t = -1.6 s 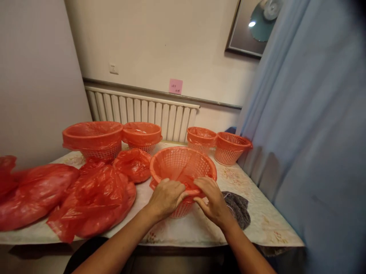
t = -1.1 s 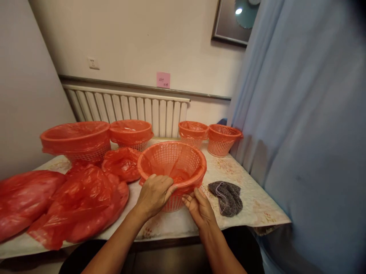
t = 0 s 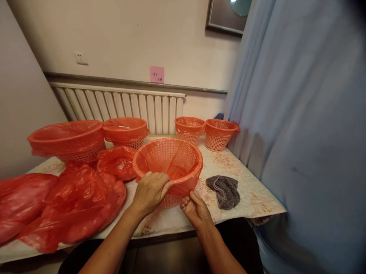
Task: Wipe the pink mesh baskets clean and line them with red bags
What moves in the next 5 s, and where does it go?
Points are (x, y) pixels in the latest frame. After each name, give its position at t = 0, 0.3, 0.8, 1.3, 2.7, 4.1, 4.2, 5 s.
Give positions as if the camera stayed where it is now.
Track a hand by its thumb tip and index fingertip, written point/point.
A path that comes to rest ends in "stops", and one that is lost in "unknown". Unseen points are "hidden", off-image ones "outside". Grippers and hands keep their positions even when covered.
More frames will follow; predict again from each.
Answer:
left hand: (173, 182)/(165, 187) (173, 183)/(165, 187) (166, 183)/(166, 178) (142, 187)/(146, 188) (155, 186)/(160, 180) (171, 188)/(167, 188) (167, 189)/(164, 187) (149, 182)/(148, 183)
right hand: (189, 192)/(191, 194) (206, 184)/(206, 186) (184, 178)/(185, 180) (184, 179)/(185, 183) (181, 184)/(186, 184) (170, 193)/(176, 191) (173, 192)/(180, 191) (178, 190)/(185, 192)

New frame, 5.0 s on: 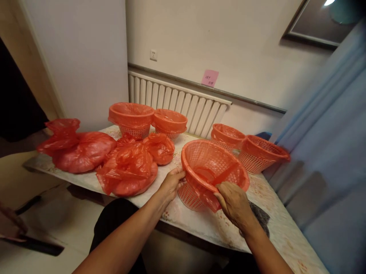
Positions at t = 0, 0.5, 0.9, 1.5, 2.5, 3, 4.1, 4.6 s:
left hand: (188, 173)/(186, 173) (181, 171)/(180, 170) (181, 165)/(180, 165) (209, 188)/(213, 190) (195, 175)/(194, 182) (202, 180)/(200, 183) (198, 177)/(197, 175) (194, 173)/(190, 175)
right hand: (214, 193)/(219, 197) (214, 193)/(219, 198) (215, 193)/(219, 198) (212, 191)/(216, 194) (223, 191)/(225, 191) (208, 186)/(214, 189) (222, 188)/(223, 189) (226, 189)/(226, 188)

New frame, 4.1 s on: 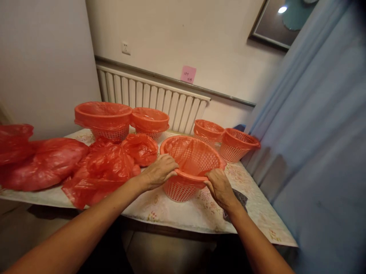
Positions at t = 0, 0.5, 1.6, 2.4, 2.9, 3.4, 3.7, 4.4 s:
left hand: (180, 175)/(180, 173) (176, 171)/(173, 174) (184, 178)/(179, 180) (183, 179)/(180, 179) (179, 176)/(184, 170) (168, 176)/(168, 178) (173, 175)/(171, 174) (174, 179)/(173, 176)
right hand: (203, 182)/(205, 182) (207, 182)/(208, 180) (195, 184)/(198, 184) (201, 186)/(201, 183) (220, 183)/(215, 169) (197, 184)/(196, 181) (197, 184)/(197, 181) (195, 184)/(194, 177)

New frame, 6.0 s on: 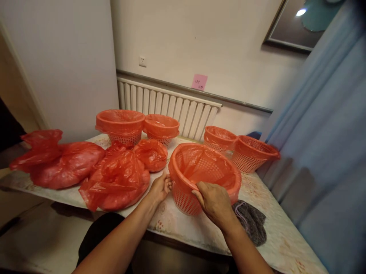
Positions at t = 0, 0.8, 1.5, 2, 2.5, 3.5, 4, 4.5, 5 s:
pink mesh basket lined with a red bag: (202, 178) (204, 179) (205, 177) (205, 176) (205, 175) (207, 172) stops
left hand: (168, 169)/(173, 174) (167, 164)/(167, 160) (201, 189)/(196, 190) (196, 186)/(192, 187) (204, 198)/(209, 190) (200, 192)/(206, 187) (199, 193)/(206, 188) stops
right hand: (194, 190)/(200, 194) (194, 191)/(200, 193) (213, 197)/(215, 193) (219, 197)/(221, 195) (203, 192)/(208, 196) (204, 193)/(205, 194) stops

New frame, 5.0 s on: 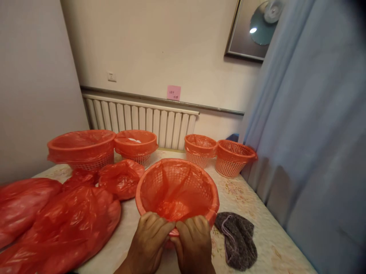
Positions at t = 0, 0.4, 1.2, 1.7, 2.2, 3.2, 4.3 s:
left hand: (167, 236)/(176, 225) (167, 240)/(174, 229) (171, 232)/(177, 223) (170, 231)/(177, 223) (170, 235)/(177, 227) (171, 240)/(176, 236) (173, 231)/(176, 234)
right hand: (173, 235)/(176, 234) (176, 239)/(176, 234) (180, 231)/(178, 225) (179, 231)/(177, 227) (178, 234)/(177, 230) (184, 239)/(187, 232) (183, 236)/(183, 228)

